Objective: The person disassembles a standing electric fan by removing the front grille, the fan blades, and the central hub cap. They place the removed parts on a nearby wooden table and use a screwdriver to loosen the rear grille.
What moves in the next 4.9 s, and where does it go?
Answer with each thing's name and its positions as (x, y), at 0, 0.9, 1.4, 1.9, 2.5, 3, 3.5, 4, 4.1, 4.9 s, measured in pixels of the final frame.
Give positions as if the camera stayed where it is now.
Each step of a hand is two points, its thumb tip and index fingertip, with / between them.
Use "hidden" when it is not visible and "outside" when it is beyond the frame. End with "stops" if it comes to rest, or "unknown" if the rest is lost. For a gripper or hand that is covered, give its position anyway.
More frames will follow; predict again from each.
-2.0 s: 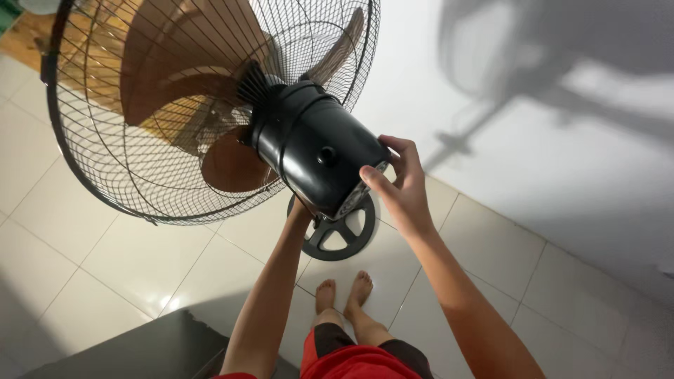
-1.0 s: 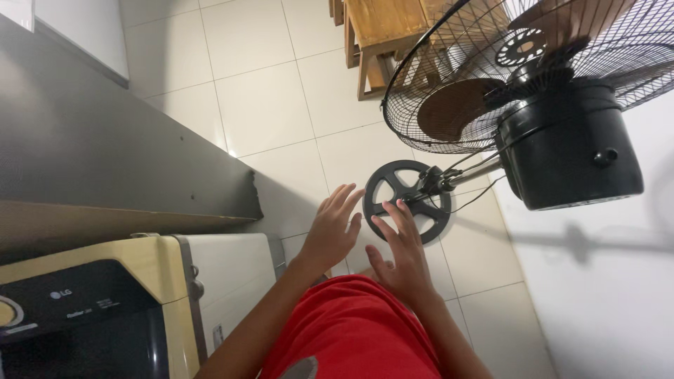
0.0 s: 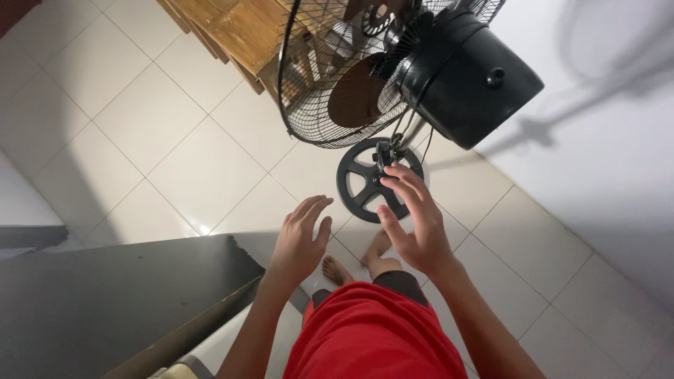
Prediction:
black standing fan with orange blades: (432, 63) (432, 63) (432, 63) (434, 58) (452, 39) (424, 69) (433, 39) stops
round black wire front grille: (369, 21) (369, 21) (369, 21) (306, 20) (352, 25) (283, 27) (401, 72) stops
left hand: (329, 220)/(330, 201) (407, 151)/(409, 144) (374, 170)/(373, 167) (419, 148)/(400, 124) (423, 143)/(405, 128) (403, 174)/(389, 157) (241, 173)/(245, 175) (143, 63)/(150, 64) (142, 34)/(151, 38) outside
right hand: (381, 208)/(385, 183) (494, 108)/(486, 105) (476, 146)/(483, 135) (469, 125)/(539, 102) (470, 150)/(534, 106) (425, 150)/(427, 138) (149, 103)/(143, 99) (155, 10)/(156, 4) outside outside

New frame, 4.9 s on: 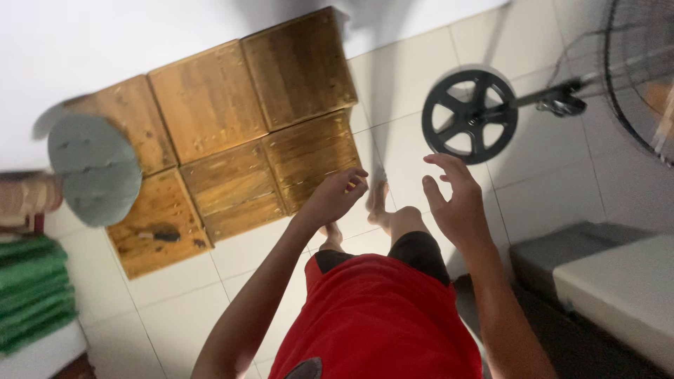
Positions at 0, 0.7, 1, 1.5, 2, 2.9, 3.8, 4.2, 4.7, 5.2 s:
black standing fan with orange blades: (621, 84) (621, 84) (621, 84) (621, 84) (621, 84) (621, 84) (621, 84) (621, 84) (621, 84) outside
round black wire front grille: (640, 74) (640, 74) (640, 74) (640, 74) (640, 74) (640, 74) (640, 74) (640, 74) (640, 74) outside
left hand: (365, 186)/(364, 175) outside outside unknown
right hand: (426, 179)/(427, 159) outside outside unknown

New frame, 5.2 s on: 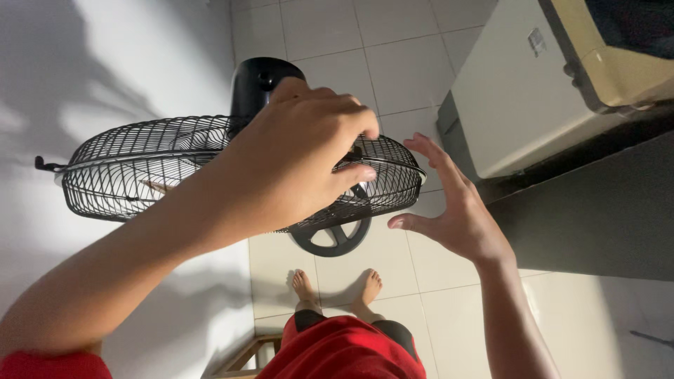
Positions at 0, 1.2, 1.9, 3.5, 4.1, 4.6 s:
black standing fan with orange blades: (253, 126) (244, 136) (249, 120) (254, 155) (274, 146) (274, 146)
round black wire front grille: (242, 205) (234, 213) (227, 221) (254, 225) (268, 232) (268, 232)
left hand: (373, 177)/(363, 147) (376, 190)/(372, 156) (408, 196)/(400, 168) (382, 198)/(380, 180) (382, 132)/(370, 121) (67, 170)/(67, 144)
right hand: (388, 231)/(417, 135) (379, 235)/(414, 146) (383, 220)/(392, 179) (381, 223)/(390, 187) (394, 239)/(427, 182) (381, 249)/(407, 208)

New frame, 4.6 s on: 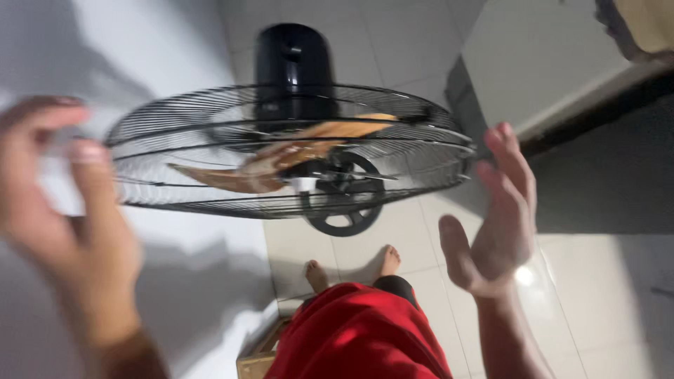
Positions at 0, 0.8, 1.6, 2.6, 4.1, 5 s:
black standing fan with orange blades: (297, 121) (297, 121) (254, 137) (261, 140) stops
round black wire front grille: (295, 200) (295, 200) (265, 205) (383, 183) (372, 197) (391, 262)
left hand: (81, 142)/(75, 111) (111, 216)/(122, 197) (143, 191)/(166, 190) (193, 197)/(229, 175) (201, 211)/(223, 190) (227, 222)/(243, 208)
right hand: (443, 212)/(480, 163) (89, 262)/(46, 210) (127, 230)/(125, 201) (270, 256)/(283, 238) (509, 259)/(530, 193) (520, 311)/(517, 275)

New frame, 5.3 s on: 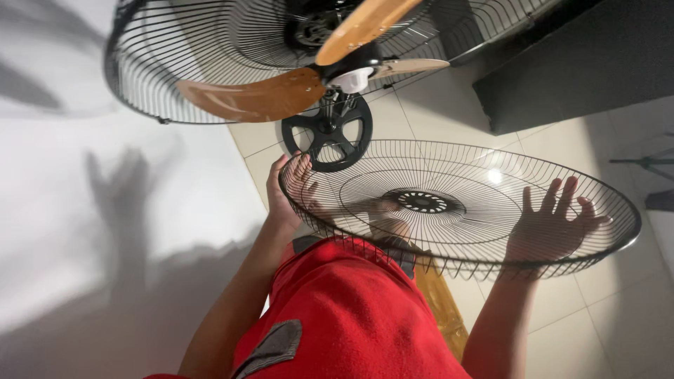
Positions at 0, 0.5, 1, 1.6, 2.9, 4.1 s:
round black wire front grille: (427, 202) (423, 177) (528, 128) (486, 129) (457, 210) (391, 238)
left hand: (280, 158)/(299, 153) (423, 78)/(449, 66) (627, 61)/(644, 88) (572, 120)/(567, 147) (537, 237)/(515, 264) (457, 297)/(431, 317)
right hand: (593, 230)/(575, 206) (442, 287)/(453, 263) (451, 179)/(449, 177) (429, 118)/(412, 126) (376, 206)/(351, 212) (374, 169)/(355, 167)

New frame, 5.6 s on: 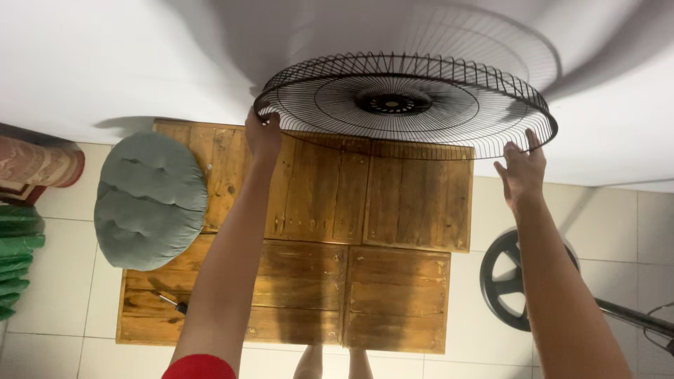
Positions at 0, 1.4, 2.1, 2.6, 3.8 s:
black standing fan with orange blades: (621, 314) (621, 314) (621, 314) (621, 314) outside
left hand: (275, 116)/(270, 107) outside/(434, 376) outside outside outside
right hand: (508, 150)/(529, 133) outside outside outside outside

